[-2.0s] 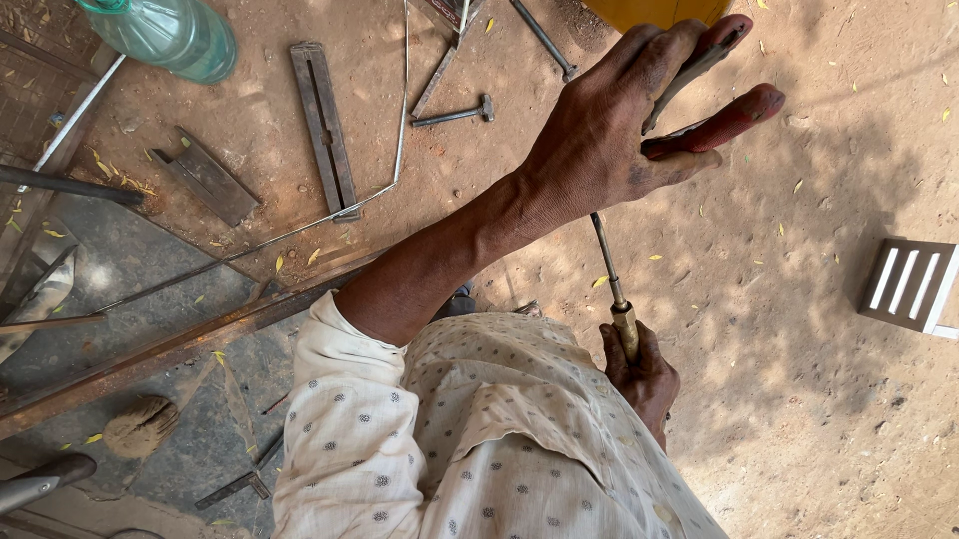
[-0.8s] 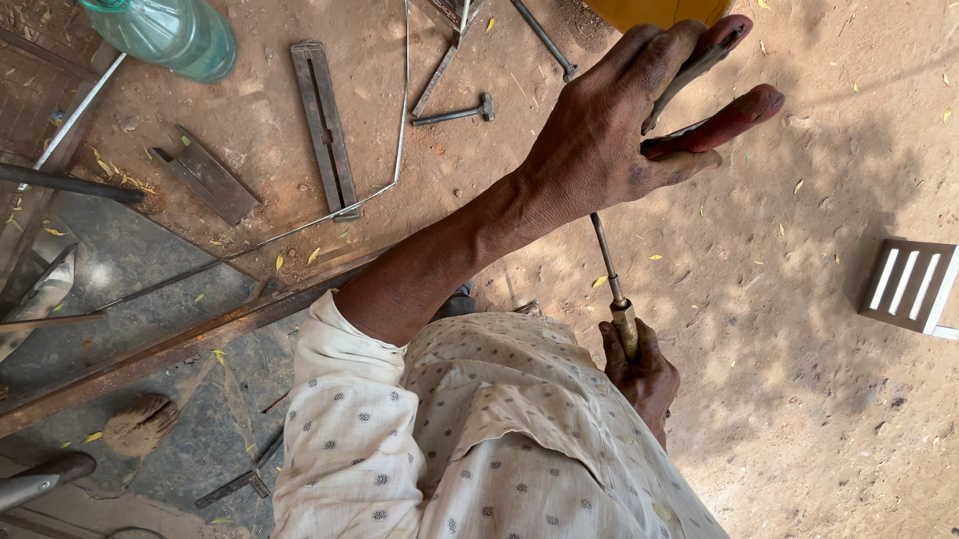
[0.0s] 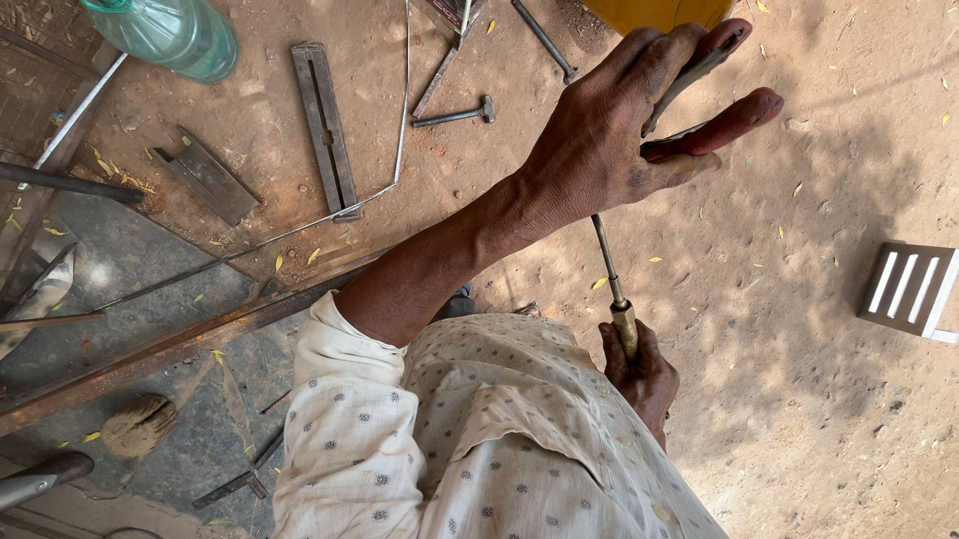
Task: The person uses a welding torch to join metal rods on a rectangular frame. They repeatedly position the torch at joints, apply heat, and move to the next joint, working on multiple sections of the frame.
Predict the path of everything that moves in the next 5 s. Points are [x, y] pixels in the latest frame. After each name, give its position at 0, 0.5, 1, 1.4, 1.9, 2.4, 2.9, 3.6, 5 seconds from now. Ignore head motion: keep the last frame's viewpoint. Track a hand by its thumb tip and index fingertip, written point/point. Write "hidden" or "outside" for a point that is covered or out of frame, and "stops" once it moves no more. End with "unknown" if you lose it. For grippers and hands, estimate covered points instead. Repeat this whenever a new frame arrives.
brass gas welding torch: [620, 307] [620, 306] [692, 362] [714, 446] [821, 465] [706, 366] [473, 496] outside outside
red-handled pliers: [692, 108] [693, 108] [619, 101] [538, 141] [551, 389] [631, 412] [486, 521] outside outside
left hand: [708, 164]/[706, 25] [707, 166]/[705, 29] [648, 65]/[621, 55] [499, 193]/[501, 177] [551, 366]/[550, 360] [633, 389]/[621, 391] [460, 511]/[468, 480] outside outside
right hand: [607, 332]/[625, 322] [607, 332]/[626, 322] [655, 378]/[660, 365] [692, 447]/[677, 446] [746, 470]/[731, 455] [681, 424]/[641, 390] [486, 538]/[480, 536] outside outside

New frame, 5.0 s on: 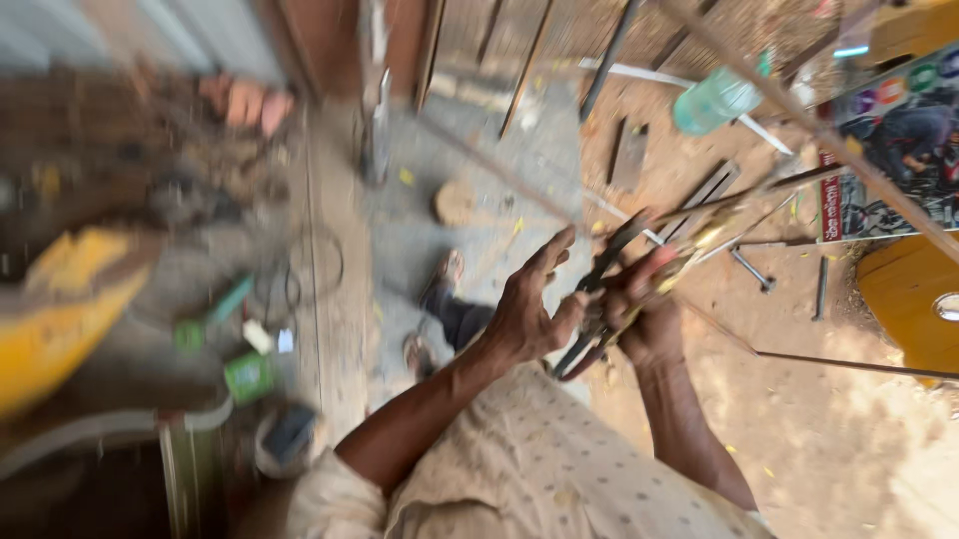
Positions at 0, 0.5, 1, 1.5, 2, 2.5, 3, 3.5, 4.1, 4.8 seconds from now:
brass gas welding torch: [710, 231] [647, 144] [602, 197] [556, 171] [528, 143] [527, 113] [538, 93] [542, 88] stops
red-handled pliers: [622, 266] [580, 111] outside outside outside outside outside outside outside outside
left hand: [577, 300]/[565, 237] [601, 136]/[589, 100] outside outside outside outside outside outside outside outside
right hand: [638, 273]/[623, 258] [619, 189]/[609, 166] [573, 210]/[573, 209] [518, 164]/[525, 168] [495, 139]/[498, 149] [505, 109]/[501, 123] [517, 95]/[511, 110] [520, 94]/[512, 107] stops

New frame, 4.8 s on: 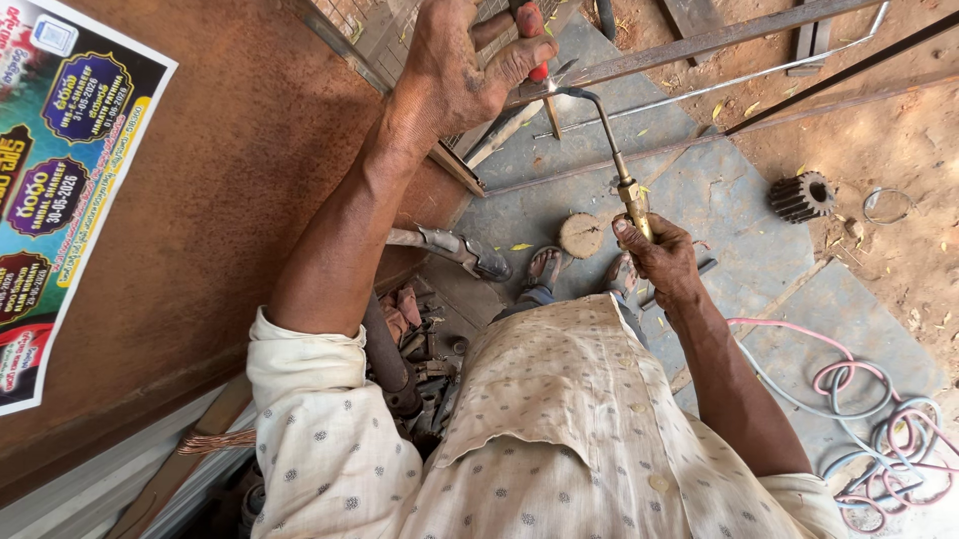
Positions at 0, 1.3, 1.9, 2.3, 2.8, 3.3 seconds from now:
red-handled pliers: [529, 25] [530, 30] [534, 22] [536, 15] [535, 6] outside
left hand: [547, 46]/[532, 22] [549, 46]/[533, 29] [557, 45]/[545, 3] [561, 41]/outside [557, 33]/outside [546, 24]/outside

